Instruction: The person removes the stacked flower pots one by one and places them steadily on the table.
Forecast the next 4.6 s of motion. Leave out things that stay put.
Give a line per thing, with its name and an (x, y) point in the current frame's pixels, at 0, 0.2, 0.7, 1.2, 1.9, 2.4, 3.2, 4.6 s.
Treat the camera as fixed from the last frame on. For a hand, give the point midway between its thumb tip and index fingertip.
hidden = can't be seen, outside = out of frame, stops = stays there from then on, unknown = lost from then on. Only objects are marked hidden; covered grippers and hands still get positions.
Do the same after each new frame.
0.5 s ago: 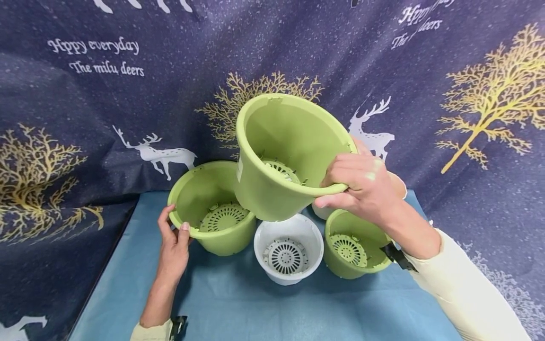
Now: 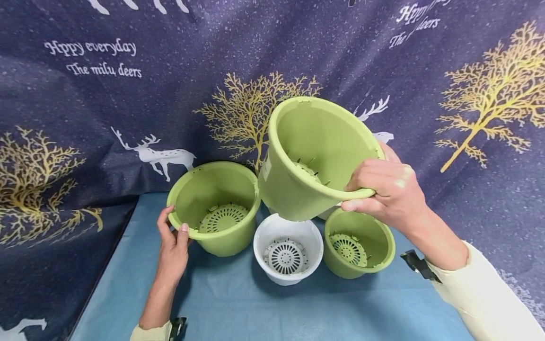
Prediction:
large green plastic flower pot: (317, 158) (329, 159) (353, 165) (377, 171) (411, 177) (431, 181) (460, 198) (465, 224)
right hand: (345, 203) (357, 204) (378, 214) (403, 219) (433, 226) (453, 231) (472, 247) (473, 274)

